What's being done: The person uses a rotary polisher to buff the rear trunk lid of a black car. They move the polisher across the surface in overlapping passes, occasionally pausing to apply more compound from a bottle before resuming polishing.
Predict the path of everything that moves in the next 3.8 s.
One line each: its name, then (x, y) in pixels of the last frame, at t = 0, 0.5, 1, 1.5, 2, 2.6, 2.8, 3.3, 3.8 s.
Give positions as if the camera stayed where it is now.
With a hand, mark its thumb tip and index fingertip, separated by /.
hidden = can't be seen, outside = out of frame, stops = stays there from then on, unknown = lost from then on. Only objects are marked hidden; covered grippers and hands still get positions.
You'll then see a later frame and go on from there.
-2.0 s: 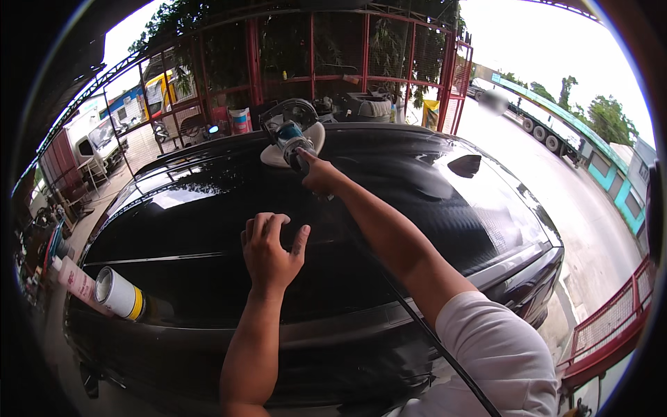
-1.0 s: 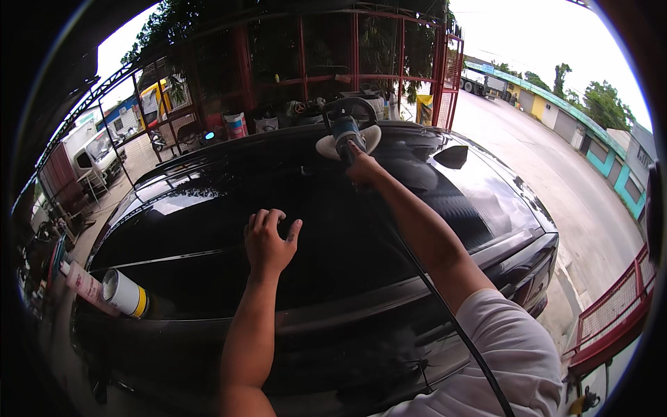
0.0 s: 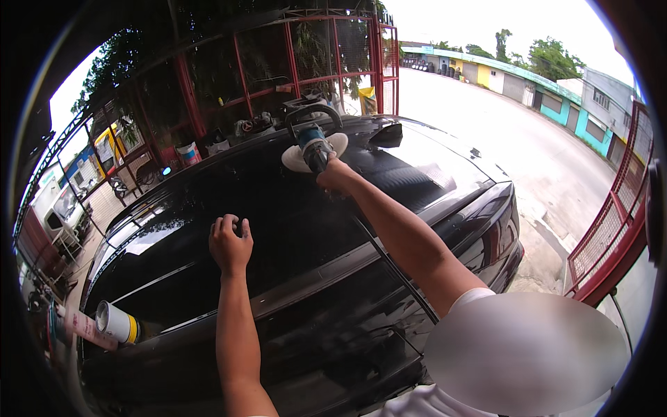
teal rotary polisher with white pad: (314, 145) (363, 144) (271, 177) (206, 218) (354, 170) (474, 169) (454, 186) (405, 207) (400, 208)
left hand: (243, 221)/(236, 223) (253, 226)/(245, 231) (244, 219)/(239, 237) (205, 222)/(222, 219) (342, 173)/(359, 181) (471, 167)/(474, 173) (450, 179)/(455, 182) (388, 192)/(398, 194) (386, 196)/(390, 200)
right hand: (321, 177)/(334, 150) (369, 178)/(385, 154) (284, 225)/(300, 184) (236, 279)/(241, 230) (368, 228)/(381, 188) (486, 210)/(490, 186) (466, 225)/(471, 198) (437, 257)/(430, 218) (431, 257)/(416, 218)

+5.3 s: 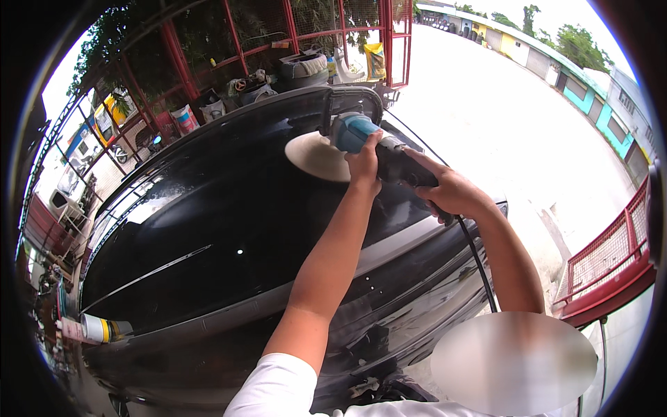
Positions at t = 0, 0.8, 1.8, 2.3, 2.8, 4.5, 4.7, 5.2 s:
teal rotary polisher with white pad: (362, 139) (379, 160) (249, 248) (350, 208) (222, 265) (307, 247) (296, 259) (197, 304)
left hand: (378, 132)/(364, 146) (384, 162)/(391, 166) (241, 255)/(265, 255) (367, 207)/(382, 206) (235, 264)/(254, 252) (318, 252)/(328, 236) (309, 265)/(320, 248) (208, 300)/(220, 286)
right hand: (420, 194)/(410, 152) (400, 241)/(411, 194) (273, 351)/(279, 312) (374, 314)/(381, 289) (274, 355)/(276, 329) (350, 320)/(350, 278) (339, 337)/(341, 293) (240, 373)/(227, 339)

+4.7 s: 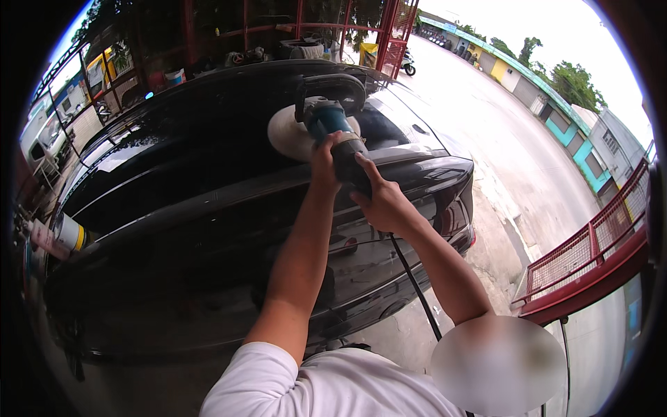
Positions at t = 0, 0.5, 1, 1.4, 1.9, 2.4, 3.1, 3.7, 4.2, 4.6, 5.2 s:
teal rotary polisher with white pad: (330, 126) (229, 154) (174, 175) (220, 159) (335, 139) (341, 124) (184, 150) (109, 184) (128, 184) (192, 155) (338, 122)
left hand: (337, 136)/(343, 131) (234, 161)/(248, 153) (179, 182)/(189, 166) (215, 168)/(219, 151) (319, 139)/(334, 139) (341, 127)/(353, 127) (192, 148)/(206, 142) (116, 183)/(127, 174) (132, 185)/(143, 173) (196, 155)/(210, 145) (344, 127)/(342, 124)
right hand: (354, 195)/(360, 156) (251, 230)/(253, 184) (194, 259)/(188, 206) (235, 243)/(237, 190) (355, 219)/(349, 165) (365, 195)/(365, 149) (227, 214)/(204, 165) (144, 238)/(144, 197) (182, 235)/(183, 214) (262, 212)/(259, 187) (391, 190)/(388, 177)

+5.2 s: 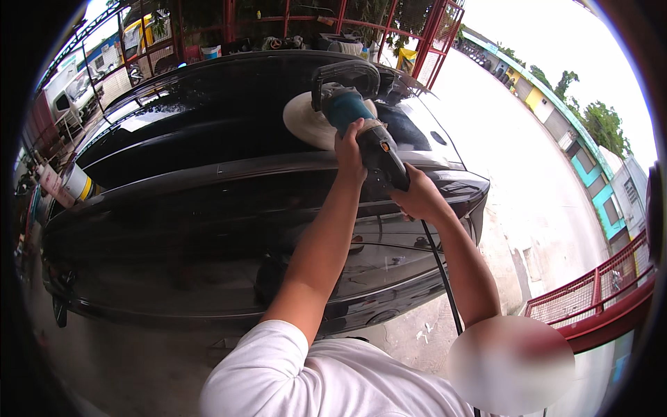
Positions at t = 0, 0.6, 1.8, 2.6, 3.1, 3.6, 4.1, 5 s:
teal rotary polisher with white pad: (352, 115) (424, 124) (122, 144) (300, 109) (411, 125) (450, 136) (378, 118) (133, 145)
left hand: (359, 121)/(359, 118) (434, 131)/(435, 131) (128, 138)/(139, 144) (314, 107)/(305, 117) (426, 128)/(415, 131) (461, 140)/(456, 143) (400, 122)/(380, 127) (131, 140)/(146, 141)
right hand: (395, 193)/(395, 179) (452, 201)/(455, 187) (184, 168)/(177, 154) (384, 164)/(378, 150) (461, 193)/(459, 179) (475, 206)/(475, 194) (442, 191)/(440, 177) (182, 177)/(184, 159)

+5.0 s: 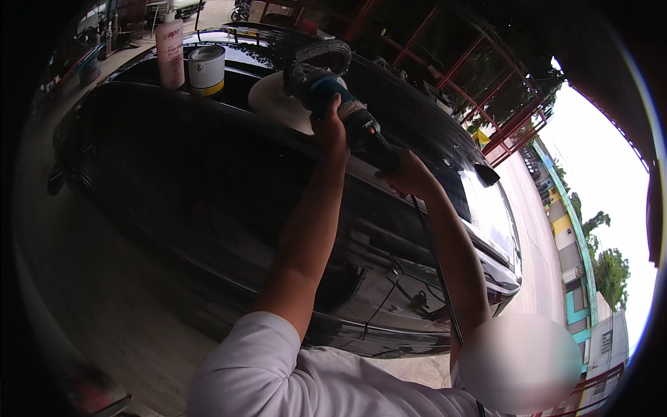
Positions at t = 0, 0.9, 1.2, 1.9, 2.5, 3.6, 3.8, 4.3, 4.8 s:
teal rotary polisher with white pad: (328, 98) (417, 145) (456, 173) (360, 108) (296, 76) (292, 78) (303, 88) (414, 146) (497, 211)
left hand: (332, 93)/(327, 102) (405, 131)/(418, 137) (452, 162)/(456, 170) (353, 96)/(369, 107) (285, 67)/(304, 75) (279, 69)/(298, 82) (291, 79)/(310, 91) (411, 141)/(415, 149) (500, 214)/(492, 212)
right hand: (379, 175)/(381, 158) (415, 222)/(435, 183) (454, 247)/(469, 213) (375, 194)/(388, 146) (303, 152)/(316, 103) (289, 155)/(308, 108) (311, 176)/(328, 124) (427, 234)/(444, 189) (496, 279)/(512, 251)

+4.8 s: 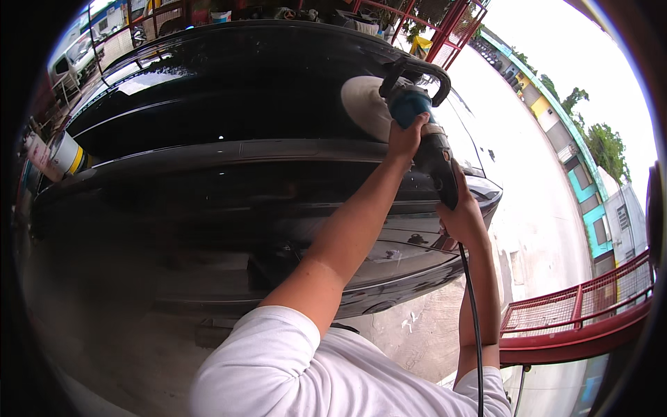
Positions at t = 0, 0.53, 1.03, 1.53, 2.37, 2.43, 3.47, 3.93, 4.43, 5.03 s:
teal rotary polisher with white pad: (413, 112) (413, 115) (238, 70) (284, 68) (193, 63) (175, 64) (160, 72) (250, 60) (343, 68) (227, 64)
left hand: (422, 115)/(415, 116) (431, 125)/(412, 120) (255, 69)/(254, 76) (207, 100)/(201, 99) (117, 127)/(118, 148) (118, 125)/(119, 147) (119, 124)/(119, 146) (119, 124)/(118, 143) (122, 122)/(119, 142) (124, 123)/(123, 143)
right hand: (443, 208)/(456, 161) (451, 215)/(462, 170) (299, 155)/(297, 101) (341, 138)/(349, 121) (268, 90)/(259, 72) (242, 86)/(233, 71) (220, 91)/(216, 83) (318, 106)/(313, 88) (397, 134)/(401, 117) (298, 109)/(295, 92)

